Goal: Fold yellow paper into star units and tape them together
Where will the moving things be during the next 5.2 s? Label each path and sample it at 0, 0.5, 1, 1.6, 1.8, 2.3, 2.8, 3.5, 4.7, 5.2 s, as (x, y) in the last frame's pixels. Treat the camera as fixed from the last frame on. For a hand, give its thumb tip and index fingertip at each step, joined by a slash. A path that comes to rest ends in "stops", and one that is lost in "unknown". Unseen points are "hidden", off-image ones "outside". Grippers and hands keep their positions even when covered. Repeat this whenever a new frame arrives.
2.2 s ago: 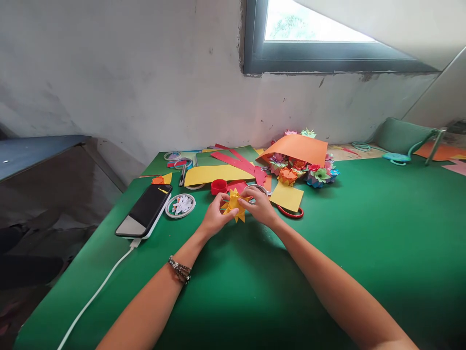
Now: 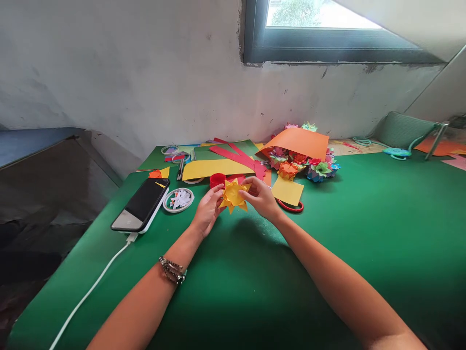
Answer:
yellow folded paper star unit: (233, 193) (232, 191) (230, 191) (228, 191) (227, 193) stops
left hand: (223, 188)/(224, 186) (235, 197)/(229, 192) (228, 195)/(225, 190) (235, 198)/(230, 193) (236, 198)/(231, 194) (234, 197)/(231, 193) (236, 198)/(232, 194) (235, 198)/(232, 192) (228, 193)/(226, 191) (229, 193)/(224, 189)
right hand: (238, 192)/(241, 186) (234, 194)/(241, 189) (237, 193)/(240, 189) (234, 194)/(239, 191) (232, 198)/(237, 191) (235, 198)/(237, 188) (234, 198)/(235, 190) (236, 195)/(235, 193) (232, 199)/(230, 193) (233, 196)/(233, 190)

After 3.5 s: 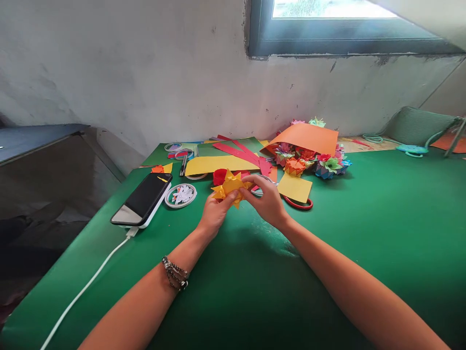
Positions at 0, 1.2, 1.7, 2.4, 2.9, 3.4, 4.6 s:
yellow four-pointed paper star: (231, 190) (227, 190) (229, 190) (233, 191) (233, 195) (231, 195) (233, 204)
yellow folded paper star unit: (231, 186) (227, 186) (229, 187) (233, 188) (233, 191) (231, 190) (234, 199)
right hand: (241, 188)/(240, 186) (237, 192)/(235, 187) (238, 190)/(238, 184) (241, 193)/(243, 190) (240, 197)/(242, 195) (238, 192)/(238, 192) (240, 195)/(239, 198)

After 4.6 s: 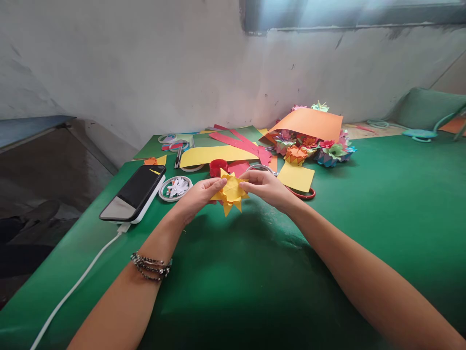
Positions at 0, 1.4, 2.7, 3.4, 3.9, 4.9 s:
yellow four-pointed paper star: (230, 194) (240, 189) (232, 221) (228, 218) (239, 178) (244, 169)
yellow folded paper star unit: (231, 190) (230, 181) (219, 173) (223, 173) (220, 172) (230, 179)
left hand: (230, 178)/(235, 184) (231, 185)/(228, 178) (216, 179)/(216, 179) (219, 177)/(222, 176) (216, 176)/(220, 173) (229, 182)/(236, 176)
right hand: (238, 185)/(237, 188) (243, 179)/(241, 178) (240, 208)/(232, 215) (240, 222)/(227, 217) (248, 179)/(245, 187) (251, 168)/(251, 178)

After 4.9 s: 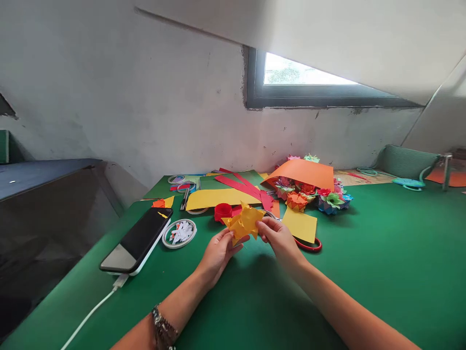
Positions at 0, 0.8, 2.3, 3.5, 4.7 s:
yellow four-pointed paper star: (248, 220) (242, 225) (242, 231) (242, 238) (241, 238)
yellow folded paper star unit: (235, 227) (233, 231) (240, 233) (240, 240) (240, 238)
left hand: (234, 231)/(241, 225) (247, 239)/(251, 220) (245, 234)/(241, 231) (244, 236)/(239, 230) (246, 241)/(235, 225)
right hand: (255, 220)/(255, 228) (246, 231)/(255, 236) (244, 233)/(247, 232) (248, 235)/(254, 235) (248, 234)/(253, 228)

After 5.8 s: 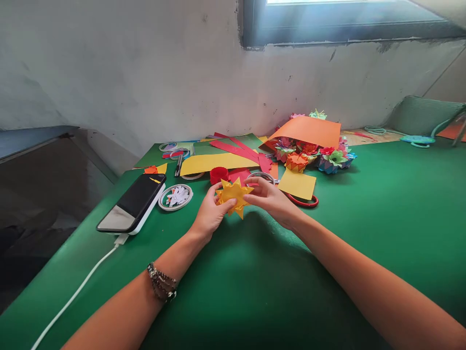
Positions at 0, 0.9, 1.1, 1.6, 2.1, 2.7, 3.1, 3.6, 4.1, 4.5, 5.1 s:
yellow four-pointed paper star: (234, 196) (240, 194) (239, 194) (240, 199) (244, 181) (232, 184) (241, 199) (241, 196) (242, 191) (244, 183) (257, 173)
yellow folded paper star unit: (233, 197) (239, 196) (238, 196) (239, 202) (242, 185) (231, 186) (240, 201) (239, 200) (239, 197) (238, 193) (235, 188)
left hand: (239, 198)/(227, 183) (240, 199)/(236, 198) (237, 197)/(238, 200) (236, 201)/(240, 202) (230, 188)/(240, 186) (234, 189)/(231, 189) (241, 200)/(239, 204) (241, 197)/(240, 191) (236, 192)/(235, 188) (233, 188)/(231, 186) (233, 191)/(230, 187)
right hand: (242, 196)/(243, 185) (247, 194)/(246, 201) (247, 194)/(246, 203) (244, 199)/(241, 203) (252, 191)/(252, 202) (241, 210)/(236, 199) (245, 195)/(245, 190) (244, 190)/(246, 194) (247, 188)/(246, 194) (250, 183)/(250, 189) (264, 171)/(261, 176)

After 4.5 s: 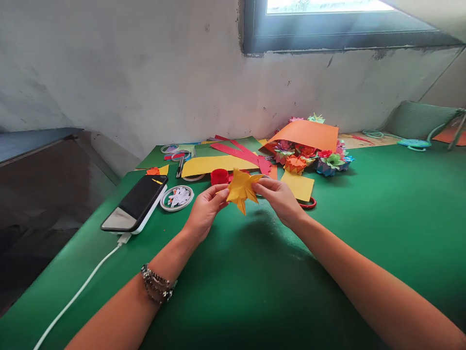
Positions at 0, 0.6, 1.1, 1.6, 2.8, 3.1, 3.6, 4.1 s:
yellow four-pointed paper star: (244, 185) (256, 175) (245, 183) (234, 194) (238, 196) (239, 207) (240, 243) (239, 244)
yellow folded paper star unit: (238, 193) (235, 189) (233, 195) (232, 196) (237, 196) (239, 202) (240, 238) (239, 240)
left hand: (233, 189)/(231, 187) (233, 192)/(230, 188) (232, 192)/(233, 188) (219, 182)/(235, 185) (241, 199)/(238, 197) (239, 205)/(239, 207) (232, 243)/(236, 247) (230, 271)/(240, 247)
right hand: (250, 184)/(250, 190) (263, 173)/(260, 178) (253, 181)/(254, 187) (242, 189)/(246, 197) (247, 199)/(246, 198) (245, 201)/(245, 207) (247, 244)/(244, 248) (262, 262)/(244, 253)

